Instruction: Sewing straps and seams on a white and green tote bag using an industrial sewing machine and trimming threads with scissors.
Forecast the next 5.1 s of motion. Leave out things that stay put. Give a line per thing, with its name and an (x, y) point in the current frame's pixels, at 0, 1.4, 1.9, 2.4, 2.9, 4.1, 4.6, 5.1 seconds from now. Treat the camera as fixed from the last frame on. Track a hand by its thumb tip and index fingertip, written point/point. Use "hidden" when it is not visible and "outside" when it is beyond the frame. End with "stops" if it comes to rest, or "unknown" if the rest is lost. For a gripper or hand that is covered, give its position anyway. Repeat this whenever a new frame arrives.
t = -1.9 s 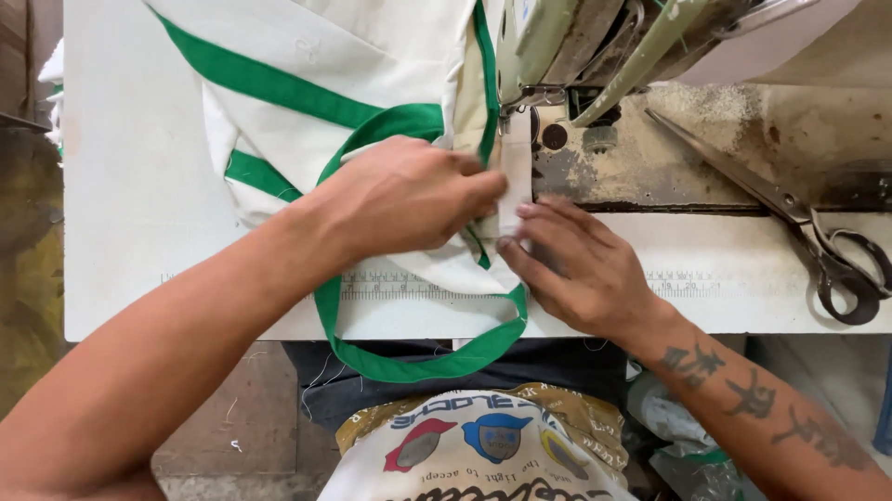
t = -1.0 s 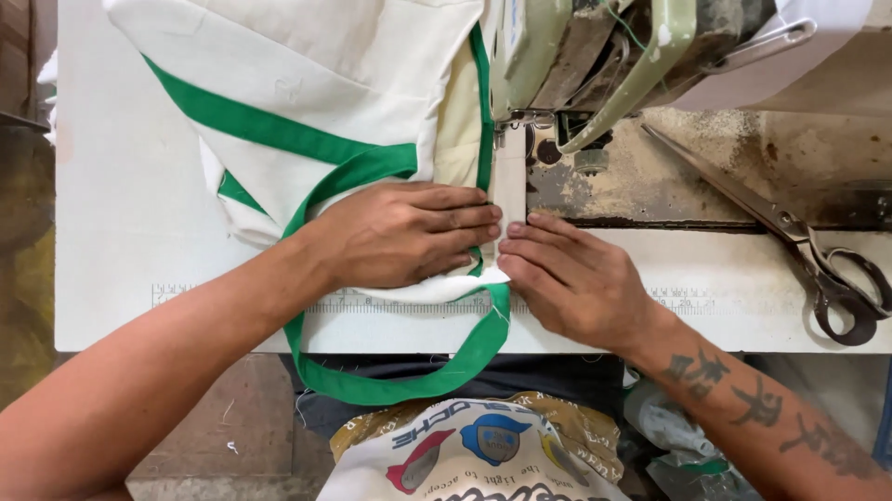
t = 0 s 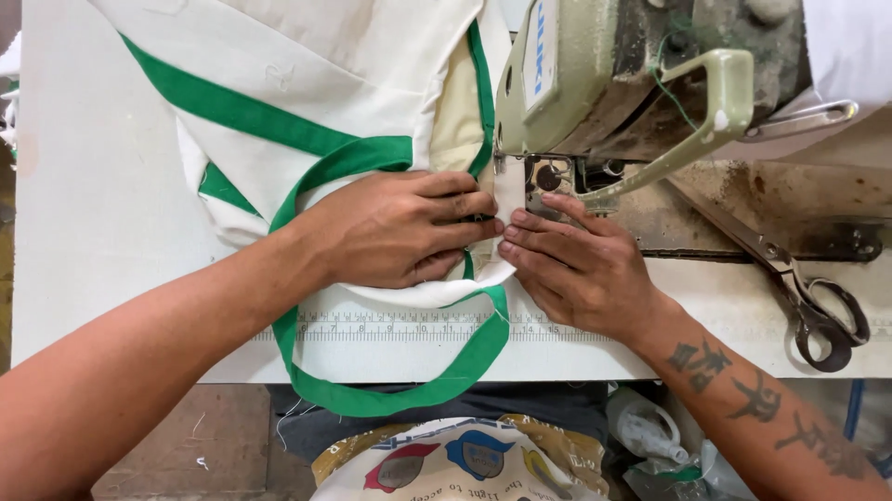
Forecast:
white tote bag with green straps: (334, 139) (308, 206) (295, 167) (295, 151) (290, 131) (319, 202) (305, 206) (298, 202)
left hand: (472, 254)/(494, 236) (471, 295)/(498, 238) (474, 263)/(499, 216) (483, 151)/(495, 136) (496, 171)/(498, 121) (484, 271)/(512, 216) (447, 245)/(463, 249) (466, 278)/(511, 215)
right hand: (508, 260)/(501, 254) (510, 331)/(491, 294) (524, 294)/(494, 264) (509, 279)/(493, 247) (526, 265)/(495, 235) (519, 316)/(511, 290) (598, 263)/(558, 247) (510, 288)/(497, 259)

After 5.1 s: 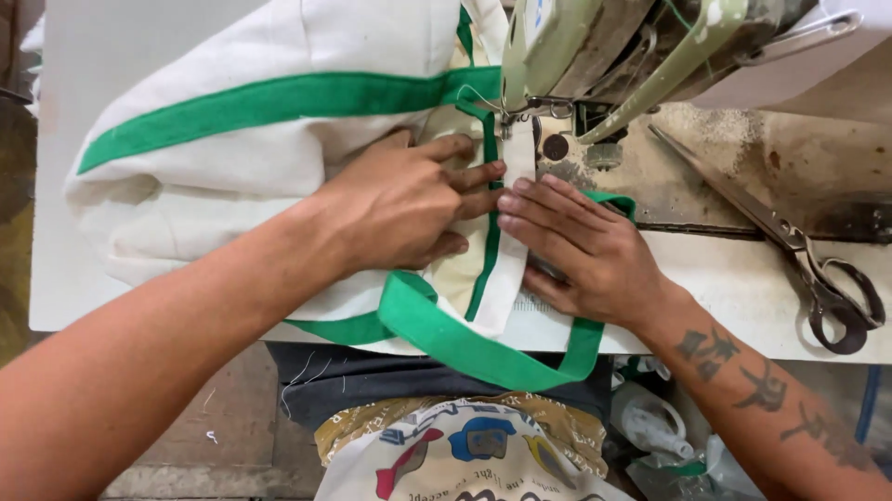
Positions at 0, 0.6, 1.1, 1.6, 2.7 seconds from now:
white tote bag with green straps: (307, 167) (318, 151) (304, 130) (309, 128) (299, 141)
left hand: (470, 250)/(517, 189) (498, 174)/(491, 106) (491, 140)/(496, 74) (487, 219)/(488, 173) (477, 229)/(506, 172)
right hand: (512, 260)/(500, 230) (511, 264)/(499, 245) (514, 244)/(494, 218) (534, 212)/(521, 184) (516, 203)/(526, 126)

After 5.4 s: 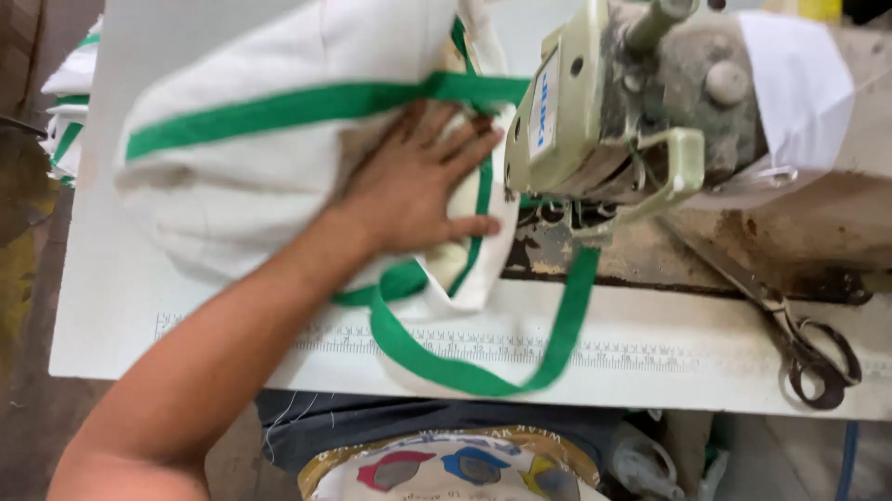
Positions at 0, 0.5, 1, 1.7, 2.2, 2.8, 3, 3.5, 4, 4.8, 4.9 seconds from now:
white tote bag with green straps: (321, 153) (271, 145) (236, 213) (239, 223) (242, 213) (241, 208) (244, 207) (222, 199) (205, 195) (161, 198) (146, 204)
large metal scissors: (764, 295) (764, 295) (764, 295) (590, 344) (555, 354) (514, 328) (512, 329) (598, 328) (644, 305) (553, 401) (519, 394)
left hand: (506, 228)/(505, 130) (463, 202)/(450, 98) (435, 266)/(407, 161) (442, 193)/(429, 202) (432, 189)/(427, 199) (434, 187)/(423, 199) (438, 178)/(416, 195) (427, 227)/(450, 154) (469, 205)/(498, 175) (210, 237)/(139, 245) (188, 268)/(109, 282)

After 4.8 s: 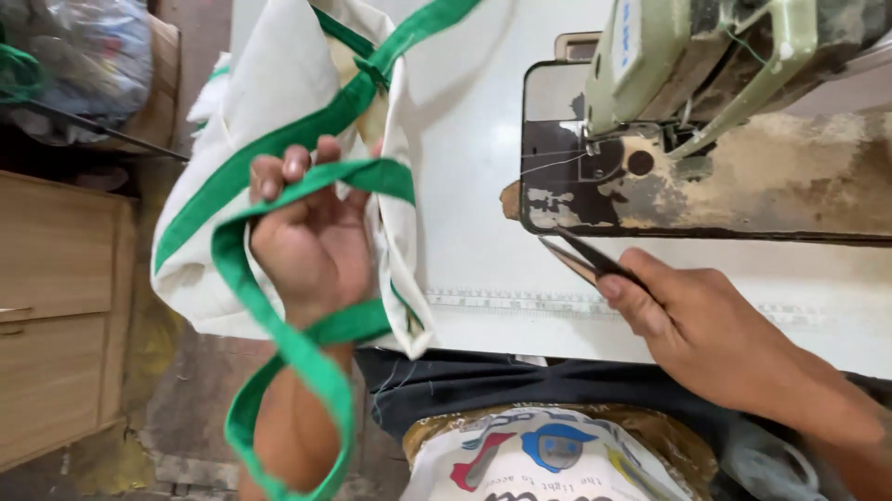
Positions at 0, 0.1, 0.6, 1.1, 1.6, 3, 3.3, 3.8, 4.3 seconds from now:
white tote bag with green straps: (293, 153) (282, 158) (291, 190) (319, 251) (324, 240) (25, 148) (155, 334) (162, 436) (136, 445)
large metal scissors: (655, 306) (619, 296) (522, 314) (702, 284) (825, 251) hidden hidden hidden hidden
left hand: (328, 186)/(279, 192) (314, 212)/(260, 224) (329, 247)/(277, 256) (467, 315)/(539, 341) (392, 186)/(380, 100) unknown
right hand: (602, 294)/(619, 314) (561, 279)/(590, 288) (469, 283)/(501, 286) (677, 280)/(676, 267) (771, 246)/(795, 201) unknown

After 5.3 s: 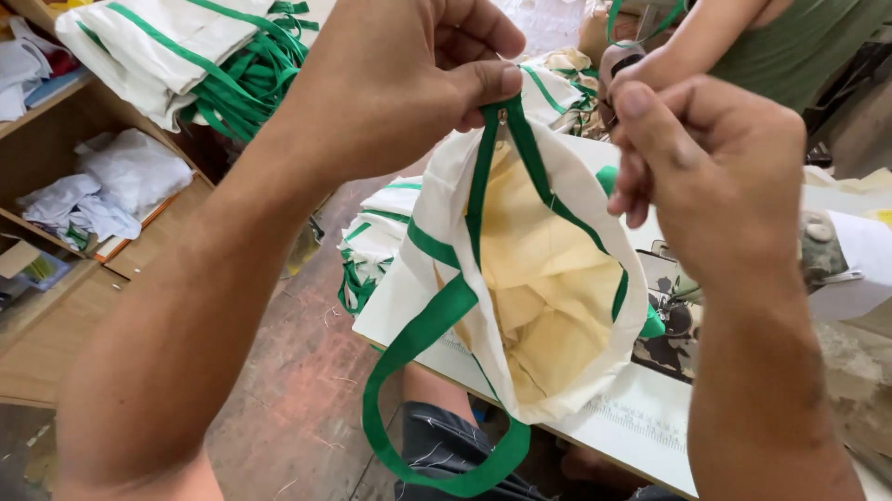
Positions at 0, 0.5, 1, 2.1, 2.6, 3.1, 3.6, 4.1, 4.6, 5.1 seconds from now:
white tote bag with green straps: (530, 264) (554, 264) (556, 345) (538, 289) (523, 282) (499, 210) (489, 285) (482, 146) (482, 285) (466, 283)
left hand: (523, 79)/(521, 64) (553, 70)/(572, 52) (556, 296)/(563, 297) (465, 132)/(491, 134) (507, 125)/(502, 134) unknown
right hand: (607, 97)/(607, 153) (624, 237)/(620, 230) (754, 235)/(743, 231) (499, 194)/(460, 163) (512, 169)/(507, 181) (585, 304)/(595, 342) (610, 366)/(579, 335) (676, 150)/(630, 118) unknown

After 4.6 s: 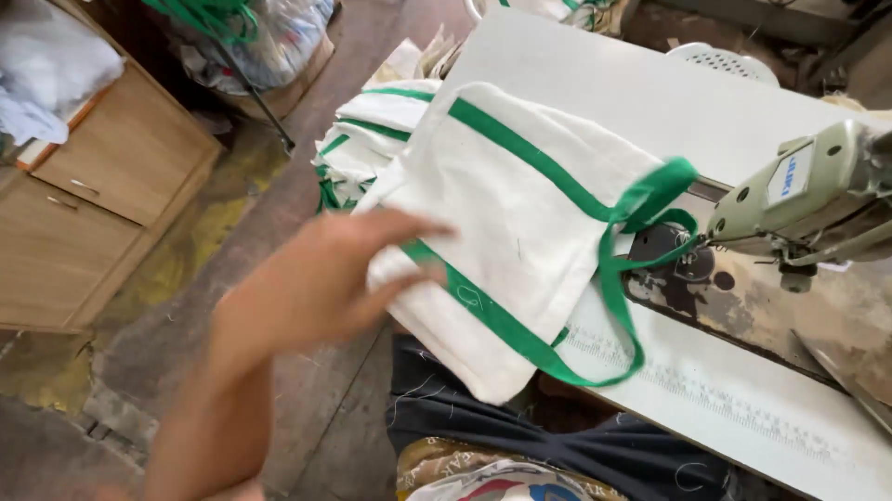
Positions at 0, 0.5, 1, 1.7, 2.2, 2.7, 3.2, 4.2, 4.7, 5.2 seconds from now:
white tote bag with green straps: (509, 230) (476, 219) (472, 239) (508, 202) (499, 228) (507, 240) (492, 239) (488, 244) (463, 277) (437, 269)
left hand: (441, 285)/(460, 238) (297, 197)/(268, 172) (343, 274)/(345, 284) (307, 110)/(303, 115) (486, 230)/(465, 176) (422, 23)/(434, 30) (501, 163)/(510, 120) (536, 231)/(541, 202) (430, 369)/(424, 361) (392, 332)/(398, 333)

